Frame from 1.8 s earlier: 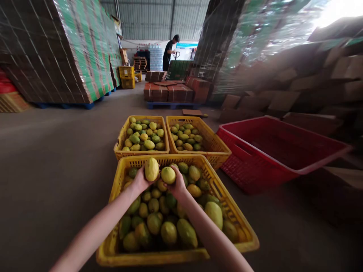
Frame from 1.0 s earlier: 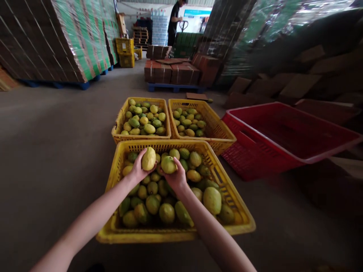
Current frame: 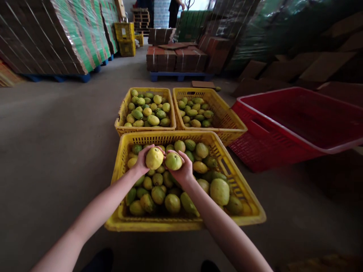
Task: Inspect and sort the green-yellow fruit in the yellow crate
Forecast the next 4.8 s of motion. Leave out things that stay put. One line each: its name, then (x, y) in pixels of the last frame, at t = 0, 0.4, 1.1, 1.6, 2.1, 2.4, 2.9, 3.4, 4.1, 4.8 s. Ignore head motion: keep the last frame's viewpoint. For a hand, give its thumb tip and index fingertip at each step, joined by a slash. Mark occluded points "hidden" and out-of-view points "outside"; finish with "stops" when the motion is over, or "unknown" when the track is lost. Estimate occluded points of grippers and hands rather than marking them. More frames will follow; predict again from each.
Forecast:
yellow oval lemon: (154, 158) (152, 149) (154, 153) (154, 147) (161, 149) (160, 146) (152, 151) (151, 152) (151, 150) (155, 154)
green-yellow round lemon: (174, 161) (173, 154) (172, 158) (174, 154) (178, 151) (179, 149) (170, 156) (171, 156) (175, 155) (172, 163)
left hand: (153, 144)/(158, 146) (148, 142)/(157, 141) (150, 148)/(159, 149) (157, 143)/(149, 141) (167, 156)/(159, 142) (157, 144)/(156, 143) (148, 141)/(155, 141) (145, 146)/(152, 144) (148, 142)/(153, 142) (151, 144)/(161, 143)
right hand: (176, 151)/(170, 150) (177, 151)/(175, 147) (177, 152)/(168, 155) (169, 153)/(177, 148) (169, 156)/(181, 145) (175, 150)/(183, 147) (174, 152)/(173, 150) (172, 154)/(174, 150) (179, 148)/(179, 149) (172, 150)/(170, 152)

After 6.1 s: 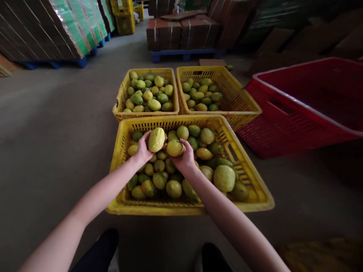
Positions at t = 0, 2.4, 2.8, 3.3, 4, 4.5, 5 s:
yellow oval lemon: (156, 140) (163, 169) (210, 76) hidden hidden hidden hidden
half-green, half-yellow lemon: hidden hidden hidden hidden (196, 122) (196, 136) (186, 136)
left hand: (151, 131)/(157, 128) (169, 158)/(170, 161) (197, 63)/(195, 71) (158, 160)/(156, 157) (164, 146)/(167, 141) (174, 147)/(176, 133) (156, 122)/(166, 133)
right hand: (179, 139)/(176, 140) (179, 145)/(178, 131) (177, 142)/(179, 129) (190, 134)/(196, 125) (194, 123)/(200, 119) (198, 125)/(193, 127) (188, 127)/(186, 129)

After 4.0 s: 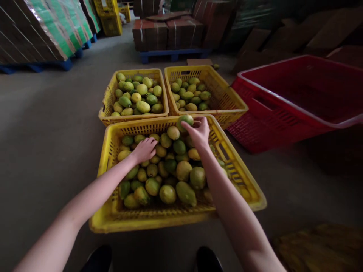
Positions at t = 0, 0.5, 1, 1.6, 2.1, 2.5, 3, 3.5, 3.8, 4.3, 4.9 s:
half-green, half-yellow lemon: (185, 123) (186, 137) (176, 138) (173, 147) (167, 151) (167, 153) (166, 149) (168, 143) (170, 142) (169, 145) (168, 148)
pale yellow bumpy lemon: hidden hidden (151, 136) (158, 144) (152, 148) (152, 151) (152, 147) (153, 145) (152, 140) (147, 142) (148, 142)
left hand: (155, 149)/(158, 144) (166, 149)/(167, 134) (144, 125)/(155, 136) (157, 137)/(161, 137) (149, 135)/(158, 143) (150, 139)/(161, 147) (149, 133)/(157, 137) (150, 139)/(156, 141) (151, 132)/(157, 131) (140, 130)/(149, 132) (145, 131)/(151, 130)
right hand: (184, 124)/(189, 119) (187, 126)/(182, 128) (177, 129)/(175, 131) (173, 133)/(172, 137) (170, 137)/(166, 145) (165, 142)/(163, 147) (166, 137)/(165, 141) (168, 138)/(163, 140) (168, 134)/(168, 135) (172, 137)/(169, 137) (171, 136)/(169, 139)

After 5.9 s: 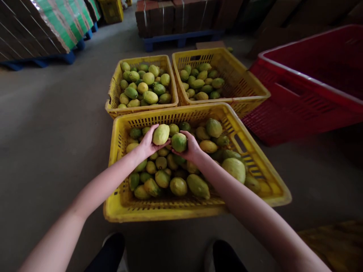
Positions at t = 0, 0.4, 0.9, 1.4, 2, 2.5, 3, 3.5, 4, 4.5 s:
pale yellow bumpy lemon: (161, 134) (159, 134) (157, 132) (159, 134) (158, 132) (154, 130) (155, 133) stops
left hand: (158, 125)/(164, 127) (154, 126)/(162, 128) (152, 127)/(161, 124) (155, 128)/(162, 125) (153, 126)/(159, 124) (149, 124)/(156, 121) stops
right hand: (180, 130)/(177, 134) (185, 133)/(181, 134) (188, 133)/(182, 134) (188, 129)/(184, 132) (188, 132)/(184, 133) (190, 132)/(185, 132) (187, 133)/(182, 133) (184, 135)/(181, 131) (185, 128)/(180, 130) (175, 132)/(175, 133)

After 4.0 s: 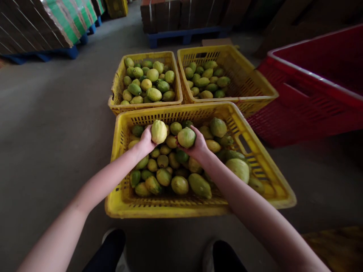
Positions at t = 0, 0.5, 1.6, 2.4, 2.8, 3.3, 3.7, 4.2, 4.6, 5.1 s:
half-green, half-yellow lemon: (186, 138) (181, 140) (168, 127) (157, 131) (155, 131) (165, 137) (166, 134) (161, 131) (154, 129) (158, 135)
pale yellow bumpy lemon: (159, 131) (157, 131) (161, 141) (175, 135) (173, 136) (180, 139) (184, 135) (184, 134) (191, 133) (187, 139)
left hand: (153, 124)/(161, 122) (152, 122)/(159, 122) (160, 122)/(165, 118) (152, 119)/(158, 119) (146, 117)/(150, 114) (159, 128)/(165, 128) (160, 126)/(168, 128) (154, 123)/(164, 118) (148, 122)/(156, 114) (153, 124)/(158, 122)
right hand: (189, 126)/(184, 128) (179, 130)/(178, 132) (154, 152)/(158, 129) (165, 142)/(176, 123) (164, 144)/(172, 126) (177, 128)/(177, 135) (184, 127)/(181, 129) (188, 125)/(181, 129) (197, 122)/(188, 121) (192, 124)/(184, 124)

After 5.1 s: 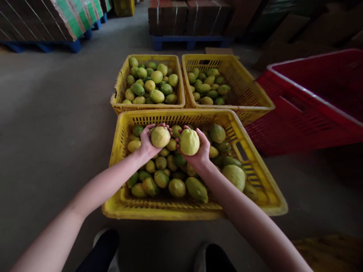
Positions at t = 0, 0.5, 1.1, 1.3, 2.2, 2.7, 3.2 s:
half-green, half-yellow lemon: (160, 137) (163, 152) (162, 132) (159, 132) (160, 133) (161, 135) (171, 145)
pale yellow bumpy lemon: (189, 142) (195, 159) (184, 135) (187, 140) (187, 141) (187, 140) (193, 138)
left hand: (155, 125)/(161, 123) (169, 130)/(166, 143) (152, 125)/(161, 123) (155, 125)/(164, 121) (156, 127)/(164, 122) (158, 126)/(168, 122) (170, 136)/(178, 141)
right hand: (194, 128)/(186, 128) (194, 145)/(189, 153) (193, 128)/(186, 126) (192, 126)/(186, 125) (190, 129)/(185, 130) (193, 127)/(185, 128) (199, 130)/(193, 129)

